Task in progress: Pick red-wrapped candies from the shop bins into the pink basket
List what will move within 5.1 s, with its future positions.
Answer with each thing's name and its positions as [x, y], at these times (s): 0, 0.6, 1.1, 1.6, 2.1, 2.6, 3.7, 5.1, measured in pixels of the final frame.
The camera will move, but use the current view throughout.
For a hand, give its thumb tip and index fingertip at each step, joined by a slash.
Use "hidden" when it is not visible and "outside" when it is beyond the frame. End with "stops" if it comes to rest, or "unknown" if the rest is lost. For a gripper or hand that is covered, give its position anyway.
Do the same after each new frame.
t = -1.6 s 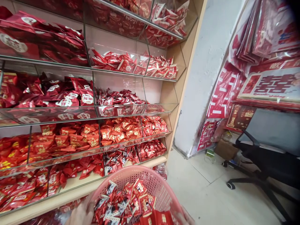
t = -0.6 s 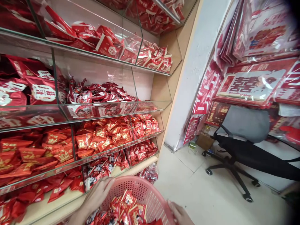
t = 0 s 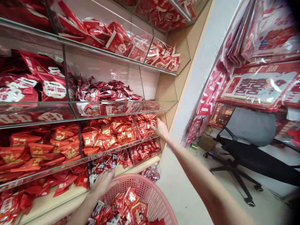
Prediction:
pink plastic basket: [131, 205] [130, 202] [131, 203] [130, 206] [130, 206] [130, 207] outside outside
handful of red-wrapped candies: hidden hidden hidden hidden hidden [141, 128] [133, 192] [123, 191]
right hand: [151, 125]/[155, 122] [149, 125]/[152, 120] [140, 131]/[146, 126] [140, 135]/[143, 126] [140, 133]/[141, 125] [137, 136]/[138, 129] [129, 194]/[130, 189] [120, 191]/[120, 191]

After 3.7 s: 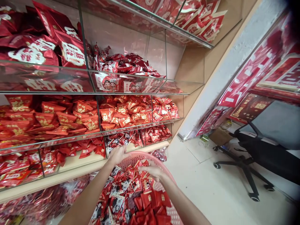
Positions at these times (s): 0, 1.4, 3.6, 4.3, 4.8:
pink plastic basket: [136, 194] [138, 192] [140, 179] [140, 173] [140, 172]
handful of red-wrapped candies: [142, 166] [133, 164] hidden hidden hidden
right hand: [139, 167]/[140, 163] [131, 163]/[131, 163] [151, 155]/[150, 152] [152, 111]/[154, 97] [162, 110]/[165, 103]

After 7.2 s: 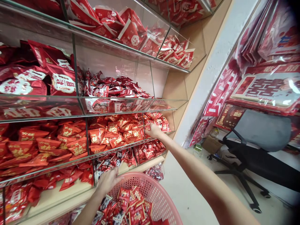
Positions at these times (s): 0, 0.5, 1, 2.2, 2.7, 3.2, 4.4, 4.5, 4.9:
pink plastic basket: [135, 203] [135, 207] [136, 207] [136, 207] [137, 212] outside outside outside [135, 219]
handful of red-wrapped candies: hidden hidden hidden [148, 126] [160, 123] [147, 187] [135, 192] [135, 192] [134, 188]
right hand: [145, 131]/[149, 128] [144, 132]/[150, 126] [144, 130]/[149, 128] [146, 129]/[149, 126] [159, 120]/[159, 120] [147, 190]/[147, 184] [138, 196]/[134, 185] [139, 198]/[137, 184] [149, 170]/[146, 161]

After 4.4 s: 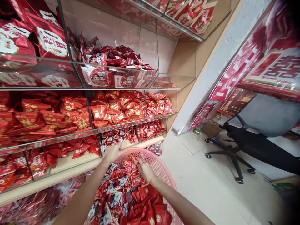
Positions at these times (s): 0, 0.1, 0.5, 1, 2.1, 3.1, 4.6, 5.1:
pink plastic basket: [134, 191] [134, 190] [136, 180] [137, 174] [134, 169] [127, 196] [127, 196] [139, 174]
left hand: [126, 151]/[121, 150] [126, 150]/[121, 149] [126, 150]/[120, 150] [125, 148]/[120, 149] [125, 151]/[120, 150] [111, 167]/[114, 171] unknown
right hand: [139, 165]/[136, 158] [140, 167]/[138, 157] [149, 145]/[147, 138] [156, 114]/[161, 115] [153, 105]/[149, 97] [125, 163]/[119, 165] unknown

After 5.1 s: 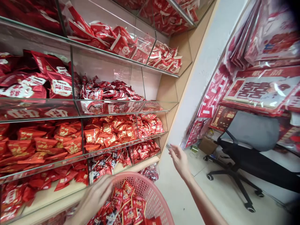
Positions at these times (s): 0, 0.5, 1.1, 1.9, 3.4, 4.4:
pink plastic basket: [127, 203] [127, 190] [127, 188] [126, 191] [125, 194] [123, 195]
left hand: [108, 187]/[113, 178] [125, 181]/[127, 168] [123, 183]/[125, 168] [122, 185]/[124, 168] stops
right hand: [170, 149]/[170, 145] [158, 122]/[159, 119] [155, 122]/[159, 119] [152, 128]/[156, 123] [157, 131]/[158, 123] [151, 124]/[155, 123]

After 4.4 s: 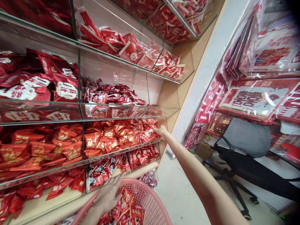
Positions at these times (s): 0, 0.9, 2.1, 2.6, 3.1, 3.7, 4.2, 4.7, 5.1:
pink plastic basket: [125, 206] [124, 206] [123, 219] [124, 220] [125, 221] outside outside outside outside
handful of red-wrapped candies: hidden [151, 122] [144, 129] [143, 129] [144, 131] [153, 173] [129, 199] [135, 193] [129, 203]
right hand: [152, 129]/[156, 128] [150, 123]/[155, 123] [141, 140]/[147, 125] [141, 140]/[145, 124] [141, 138]/[144, 126] [150, 180]/[149, 160] [127, 215]/[132, 187] [137, 202]/[139, 181] [137, 219]/[133, 191]

